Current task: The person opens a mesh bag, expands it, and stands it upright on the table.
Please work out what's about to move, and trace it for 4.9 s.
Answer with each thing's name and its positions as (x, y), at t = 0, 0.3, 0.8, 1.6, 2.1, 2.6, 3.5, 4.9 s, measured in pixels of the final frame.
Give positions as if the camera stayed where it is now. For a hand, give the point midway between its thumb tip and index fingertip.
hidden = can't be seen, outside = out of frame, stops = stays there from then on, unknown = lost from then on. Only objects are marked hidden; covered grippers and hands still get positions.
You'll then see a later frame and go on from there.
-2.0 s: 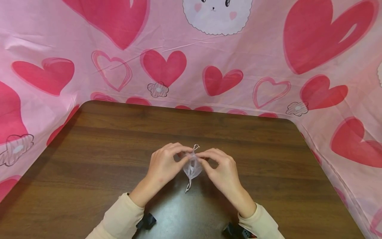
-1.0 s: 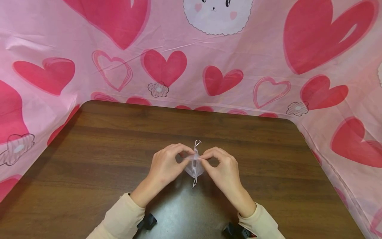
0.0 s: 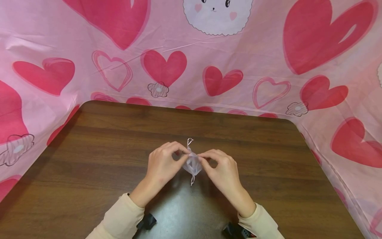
small translucent mesh drawstring bag: (192, 164) (195, 165) (196, 165) (196, 164) (192, 154) (193, 153) (192, 162) (194, 169)
left hand: (188, 156) (190, 158) (194, 160) (191, 156) (185, 154) (186, 155) (187, 157) (194, 164)

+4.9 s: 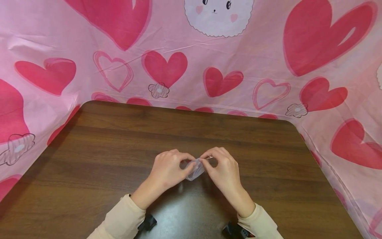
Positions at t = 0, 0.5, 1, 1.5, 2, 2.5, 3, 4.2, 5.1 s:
small translucent mesh drawstring bag: (195, 169) (192, 160) (194, 157) (195, 157) (195, 157) (195, 164) (194, 163) (196, 160) (197, 154)
left hand: (194, 164) (186, 155) (187, 152) (188, 156) (186, 155) (193, 158) (186, 155) (192, 158) (185, 154)

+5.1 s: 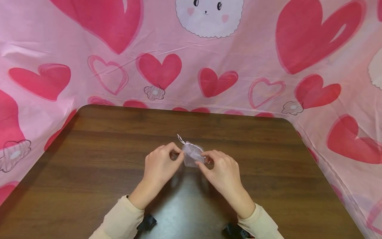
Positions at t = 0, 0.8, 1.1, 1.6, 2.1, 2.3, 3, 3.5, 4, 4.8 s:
small translucent mesh drawstring bag: (193, 155) (193, 154) (192, 154) (190, 155) (194, 151) (196, 148) (191, 155) (190, 160) stops
left hand: (181, 155) (180, 149) (179, 148) (178, 147) (180, 148) (178, 148) (180, 145) (183, 155) (182, 159) (187, 149)
right hand: (199, 161) (207, 153) (205, 155) (202, 161) (207, 154) (210, 152) (203, 155) (200, 159) (200, 161) (197, 156)

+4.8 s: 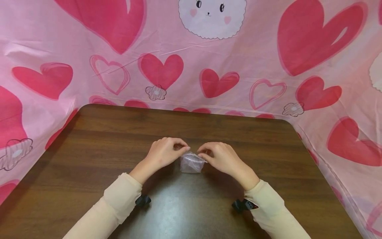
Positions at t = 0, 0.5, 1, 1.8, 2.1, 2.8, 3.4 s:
left hand: (189, 149) (190, 156) (186, 161) (184, 162) (191, 161) (189, 157) (185, 159)
right hand: (198, 156) (196, 159) (195, 158) (200, 162) (198, 157) (200, 160) (204, 161)

